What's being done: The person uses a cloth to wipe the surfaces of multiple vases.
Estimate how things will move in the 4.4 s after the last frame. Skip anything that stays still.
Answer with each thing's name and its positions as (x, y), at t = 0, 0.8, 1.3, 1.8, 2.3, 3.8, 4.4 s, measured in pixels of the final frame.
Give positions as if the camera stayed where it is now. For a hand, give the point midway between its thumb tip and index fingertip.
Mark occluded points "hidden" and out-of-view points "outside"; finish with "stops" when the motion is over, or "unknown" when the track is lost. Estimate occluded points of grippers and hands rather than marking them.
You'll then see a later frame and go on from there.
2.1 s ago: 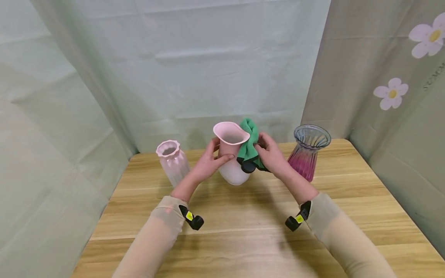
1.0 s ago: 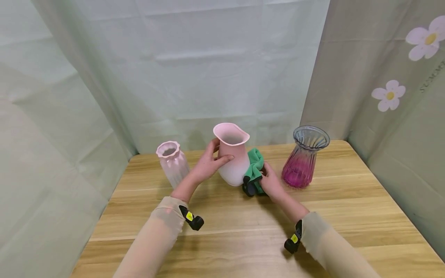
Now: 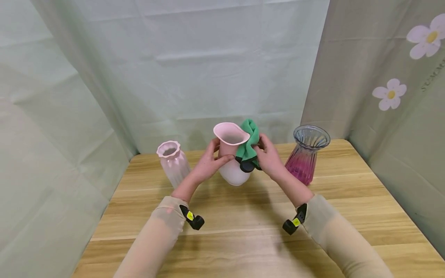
green cloth with black trim: (249, 144) (269, 149) (269, 152) (267, 151) (249, 145) (254, 165) (251, 148)
right hand: (243, 140) (266, 146) (267, 148) (264, 145) (242, 138) (248, 158) (244, 141)

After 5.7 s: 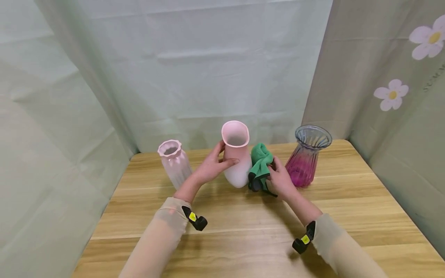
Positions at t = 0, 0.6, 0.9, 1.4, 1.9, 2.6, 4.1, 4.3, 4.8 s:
green cloth with black trim: (260, 166) (268, 162) (269, 163) (268, 162) (261, 152) (250, 144) (253, 144) (252, 144) (252, 155)
right hand: (257, 160) (265, 156) (266, 156) (265, 156) (258, 145) (243, 137) (248, 138) (246, 135) (246, 149)

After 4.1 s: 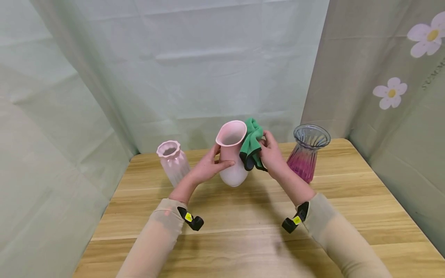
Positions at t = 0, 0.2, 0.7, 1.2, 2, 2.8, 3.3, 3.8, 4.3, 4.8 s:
green cloth with black trim: (252, 144) (250, 144) (251, 155) (253, 169) (266, 162) (266, 163) (264, 158) (248, 144) (251, 157) (253, 170)
right hand: (246, 137) (245, 135) (244, 149) (248, 163) (263, 157) (264, 158) (262, 152) (242, 136) (245, 150) (248, 163)

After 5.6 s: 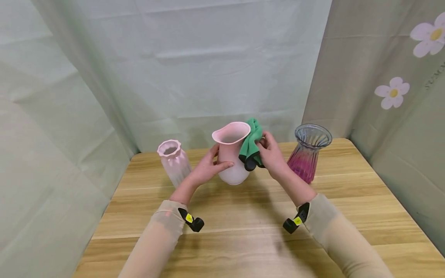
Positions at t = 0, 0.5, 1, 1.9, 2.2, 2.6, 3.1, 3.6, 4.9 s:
green cloth with black trim: (252, 144) (250, 152) (254, 170) (265, 162) (266, 161) (267, 162) (261, 153) (250, 144) (254, 165)
right hand: (246, 137) (243, 147) (249, 166) (263, 158) (265, 157) (265, 158) (258, 147) (244, 138) (250, 158)

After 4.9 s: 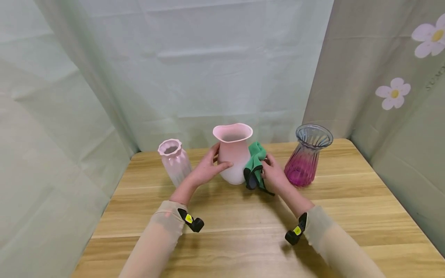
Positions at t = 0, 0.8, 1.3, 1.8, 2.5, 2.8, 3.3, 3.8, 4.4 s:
green cloth with black trim: (254, 165) (250, 144) (254, 162) (255, 170) (250, 145) (249, 146) (255, 166) (257, 169) (269, 163)
right hand: (251, 157) (245, 138) (248, 158) (250, 164) (245, 138) (243, 140) (249, 162) (253, 166) (266, 158)

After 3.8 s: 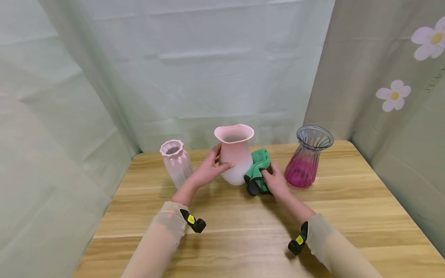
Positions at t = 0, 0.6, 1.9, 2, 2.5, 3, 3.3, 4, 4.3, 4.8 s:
green cloth with black trim: (258, 170) (270, 164) (273, 172) (274, 173) (280, 182) (286, 190) (291, 189) (303, 192) (309, 192) (321, 188)
left hand: (221, 152) (221, 152) (221, 153) (221, 153) (221, 152) (221, 152) (212, 147) (252, 172) (265, 163) (287, 148)
right hand: (254, 167) (267, 159) (274, 169) (275, 169) (280, 175) (286, 183) (292, 182) (305, 186) (311, 187) (323, 184)

